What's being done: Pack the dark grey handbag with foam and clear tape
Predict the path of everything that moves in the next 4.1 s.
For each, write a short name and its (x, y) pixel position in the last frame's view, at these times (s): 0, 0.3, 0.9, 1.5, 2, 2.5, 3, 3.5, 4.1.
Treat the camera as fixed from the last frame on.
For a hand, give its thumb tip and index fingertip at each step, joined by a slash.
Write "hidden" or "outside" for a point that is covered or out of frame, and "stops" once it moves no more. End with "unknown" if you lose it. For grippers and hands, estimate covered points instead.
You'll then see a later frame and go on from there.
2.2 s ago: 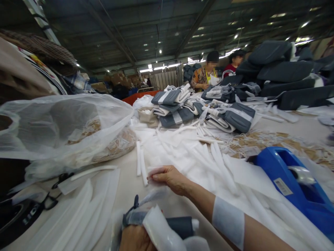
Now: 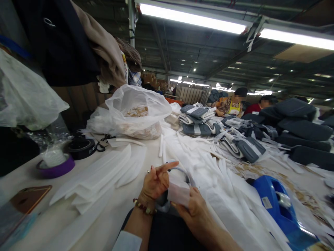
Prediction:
dark grey handbag: (168, 231) (168, 231) (168, 231) (166, 247) (167, 246) (172, 224) (174, 215) (176, 211) (175, 212)
translucent white foam strip: (178, 193) (172, 212) (174, 215) (175, 227) (174, 238) (178, 224) (178, 212) (180, 210) (181, 216)
left hand: (154, 164)/(176, 164) (162, 158)/(173, 159) (169, 187)/(177, 183) (162, 236)/(177, 222) (159, 244)/(179, 235) (164, 220)/(181, 210) (169, 214)/(182, 201) (168, 214)/(182, 203) (170, 219)/(180, 210)
right hand: (176, 202)/(173, 205) (174, 244)/(164, 245) outside/(169, 243) outside outside/(214, 221) (194, 215)/(201, 191) (188, 213)/(181, 197) (186, 219)/(177, 215) (183, 225)/(178, 224)

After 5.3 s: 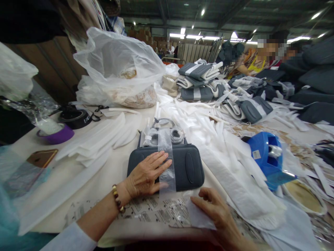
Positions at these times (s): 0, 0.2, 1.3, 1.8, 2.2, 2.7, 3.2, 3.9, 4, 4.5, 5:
translucent white foam strip: (167, 171) (167, 179) (164, 180) (164, 177) (165, 180) (164, 175) (164, 176) (164, 184) (164, 184) (164, 183) (168, 171)
left hand: (167, 183)/(171, 163) (168, 184)/(171, 162) (162, 176)/(169, 168) (159, 180)/(169, 170) (159, 182)/(167, 175) (158, 186)/(168, 180) (163, 171)/(169, 161) (163, 189)/(170, 161) (163, 188)/(169, 161) (165, 189)/(170, 161) (166, 191)/(171, 161)
right hand: (196, 197)/(194, 198) (179, 222)/(171, 217) (174, 206)/(165, 203) (170, 201)/(160, 195) (174, 207)/(166, 203) (171, 198)/(164, 197) (169, 205)/(162, 200) (167, 229)/(158, 228) (166, 229)/(157, 231) (162, 247)/(159, 233) (149, 145)/(154, 147)

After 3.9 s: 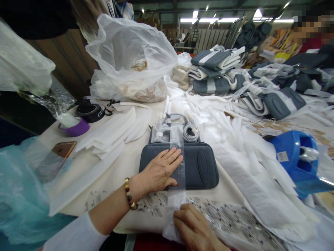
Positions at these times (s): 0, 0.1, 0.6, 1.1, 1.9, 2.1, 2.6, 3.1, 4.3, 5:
translucent white foam strip: (177, 181) (177, 181) (176, 181) (180, 168) (179, 160) (178, 159) (177, 158) (176, 145) (176, 156) (176, 155)
left hand: (175, 185)/(182, 158) (175, 185)/(182, 158) (177, 186)/(182, 158) (179, 189)/(184, 158) (182, 188)/(182, 157) (181, 187)/(182, 157) (181, 188)/(182, 158) (178, 187)/(180, 160) (169, 134)/(167, 132) (170, 132)/(168, 129)
right hand: (181, 228)/(172, 225) (181, 229)/(170, 228) (177, 248)/(173, 231) (161, 141)/(166, 143) (167, 131)/(171, 130) (164, 131)/(167, 130) (167, 129)/(167, 127) (178, 170)/(175, 155) (172, 174)/(175, 157) (172, 174)/(174, 156)

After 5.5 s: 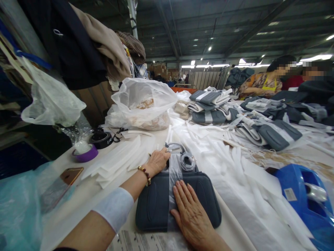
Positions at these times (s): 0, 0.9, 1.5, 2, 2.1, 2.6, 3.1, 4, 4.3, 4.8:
translucent white foam strip: (174, 187) (175, 187) (175, 188) (175, 188) (174, 188) (174, 191) (173, 202) (175, 223) (175, 222) (176, 226)
left hand: (165, 160)/(167, 159) (168, 162)/(171, 166) (166, 157)/(169, 161) (171, 169)/(170, 172) (170, 169)/(169, 172) (175, 174)/(179, 174) (171, 190)/(179, 181) (171, 195)/(180, 185) (176, 213)/(180, 185) (178, 223)/(181, 185)
right hand: (170, 208)/(173, 188) (171, 208)/(172, 188) (172, 208)/(173, 188) (172, 208)/(173, 188) (172, 208)/(172, 188) (172, 208)/(172, 188) (174, 213)/(172, 193) outside outside outside

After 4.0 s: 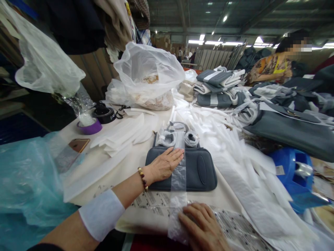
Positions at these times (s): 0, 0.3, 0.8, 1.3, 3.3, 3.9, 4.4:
translucent white foam strip: (178, 185) (179, 184) (179, 187) (180, 166) hidden hidden (180, 163)
piece of clear tape: hidden hidden hidden hidden (311, 179) (323, 203) hidden
left hand: (175, 165)/(183, 157) (178, 179)/(183, 157) (180, 185)/(183, 158) (178, 176)/(184, 160) unknown
right hand: (190, 226)/(179, 217) (188, 233)/(178, 230) (193, 239)/(180, 239) (184, 163)/(183, 169) (310, 171)/(307, 181) (320, 208)/(318, 222) (242, 203)/(247, 211)

